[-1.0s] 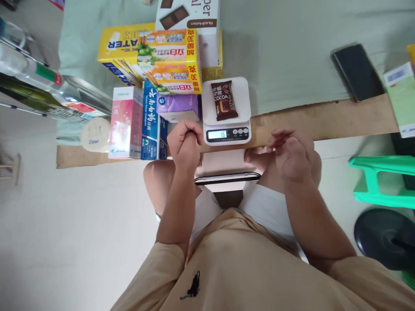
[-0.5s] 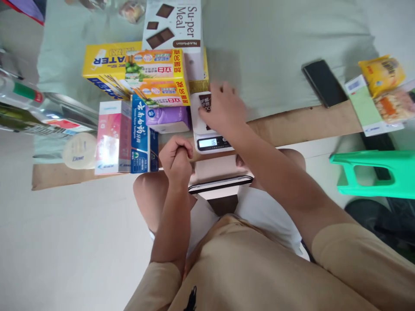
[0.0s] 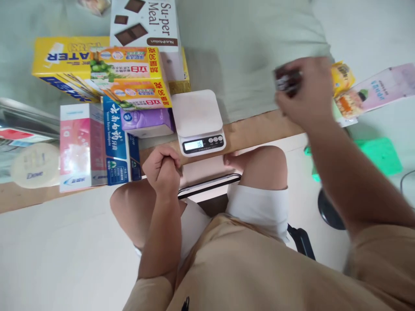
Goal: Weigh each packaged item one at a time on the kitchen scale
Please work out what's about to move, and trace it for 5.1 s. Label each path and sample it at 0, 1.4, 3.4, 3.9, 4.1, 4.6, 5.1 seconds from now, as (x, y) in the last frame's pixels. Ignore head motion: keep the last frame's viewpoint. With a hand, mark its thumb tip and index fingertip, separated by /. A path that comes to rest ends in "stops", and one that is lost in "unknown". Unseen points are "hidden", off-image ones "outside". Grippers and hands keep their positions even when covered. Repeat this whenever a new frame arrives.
brown cocoa snack packet: (289, 82) hidden hidden hidden (355, 91) stops
blue toothpaste box: (118, 138) (118, 138) (90, 159) (184, 108) (209, 106) (196, 101) (202, 103)
left hand: (174, 161)/(177, 161) (137, 173)/(144, 174) (100, 209)/(117, 167) (207, 259)/(213, 155) unknown
right hand: (281, 96)/(280, 71) (197, 150)/(191, 143) (119, 211)/(121, 163) unknown

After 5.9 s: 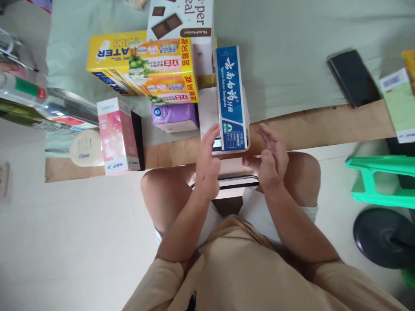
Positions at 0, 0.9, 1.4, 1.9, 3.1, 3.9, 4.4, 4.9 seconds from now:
blue toothpaste box: (231, 98) (231, 92) (240, 101) (287, 101) (285, 121) (378, 105) (400, 98) (411, 92)
black smartphone: (353, 78) (353, 78) (353, 78) (353, 78) (332, 44) (335, 43) stops
left hand: (213, 158)/(219, 130) (213, 161)/(223, 129) (219, 161)/(236, 132) (286, 155)/(267, 129) (286, 157)/(267, 142) (368, 135)/(349, 126) outside/(397, 143) outside/(389, 119)

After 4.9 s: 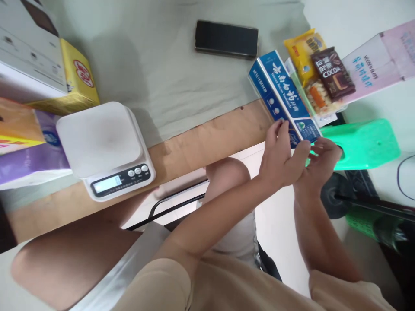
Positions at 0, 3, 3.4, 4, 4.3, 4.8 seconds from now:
pink toothpaste box: hidden (64, 154) (74, 149) stops
left hand: (308, 137)/(289, 119) (89, 239)/(52, 195) (80, 239)/(59, 204) (92, 227)/(102, 235) (62, 239)/(97, 223) (64, 237)/(51, 187)
right hand: (295, 152)/(314, 142) (95, 216)/(79, 169) unknown

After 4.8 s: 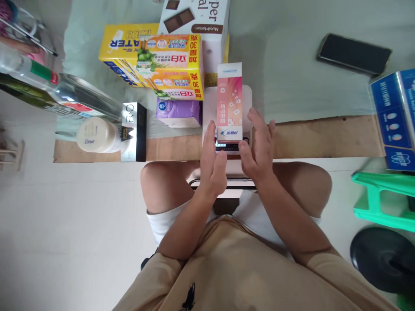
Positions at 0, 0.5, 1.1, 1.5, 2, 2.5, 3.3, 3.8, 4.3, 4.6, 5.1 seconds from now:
pink toothpaste box: (230, 102) (254, 116) outside outside outside stops
silver and black R&O box: (132, 131) (132, 131) (132, 131) (132, 131) (132, 131) (133, 135) (128, 141) (232, 118) (229, 107) stops
left hand: (220, 155)/(214, 122) (244, 187)/(251, 141) (245, 188)/(260, 157) (241, 184)/(262, 161) (175, 177)/(194, 159) (119, 158)/(122, 150) (125, 181)/(126, 159) (235, 178)/(230, 142) (206, 157)/(205, 135) (187, 163)/(192, 146) (195, 172)/(199, 154)
right hand: (241, 143)/(244, 114) (251, 150)/(263, 134) outside outside (305, 170)/(310, 155) (147, 172)/(142, 153) (136, 200)/(125, 181) unknown

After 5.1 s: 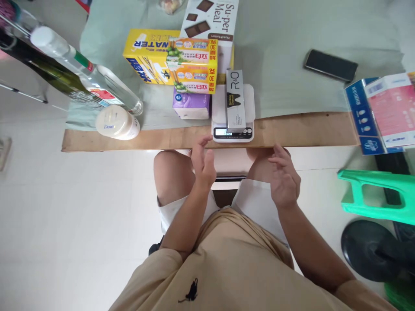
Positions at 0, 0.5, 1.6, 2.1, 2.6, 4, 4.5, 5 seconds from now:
silver and black R&O box: (235, 100) (235, 100) (329, 120) (352, 119) stops
yellow and orange soap pack: (193, 64) (193, 64) (193, 64) (193, 64) (193, 64) (248, 87) (237, 90) (236, 91)
left hand: (209, 150)/(210, 138) (216, 153)/(216, 142) (308, 175)/(307, 139) (290, 172)/(295, 150) (259, 160)/(266, 146) (225, 104)/(227, 77) (223, 111)/(216, 83) (219, 162)/(220, 169)
right hand: (285, 173)/(268, 161) (280, 167)/(264, 157) (320, 144)/(330, 136) (338, 148)/(349, 135) (314, 146)/(322, 133) unknown

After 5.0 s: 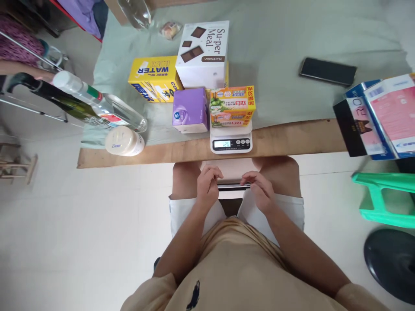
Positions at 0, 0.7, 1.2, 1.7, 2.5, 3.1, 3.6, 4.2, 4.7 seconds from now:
yellow and orange soap pack: (232, 105) (232, 105) (232, 105) (231, 103) (349, 132) (347, 120) stops
purple tissue pack: (190, 109) (190, 109) (190, 109) (190, 109) (190, 109) (190, 109) (190, 109) (183, 113) (230, 107)
left hand: (218, 174)/(220, 181) (209, 157)/(207, 157) unknown
right hand: (250, 182)/(242, 179) (259, 165)/(254, 163) (249, 121)/(258, 89) (229, 123)/(243, 81) (333, 152)/(373, 135) (328, 139)/(369, 122) (246, 150)/(248, 131) (187, 137)/(190, 118) (239, 138)/(239, 119)

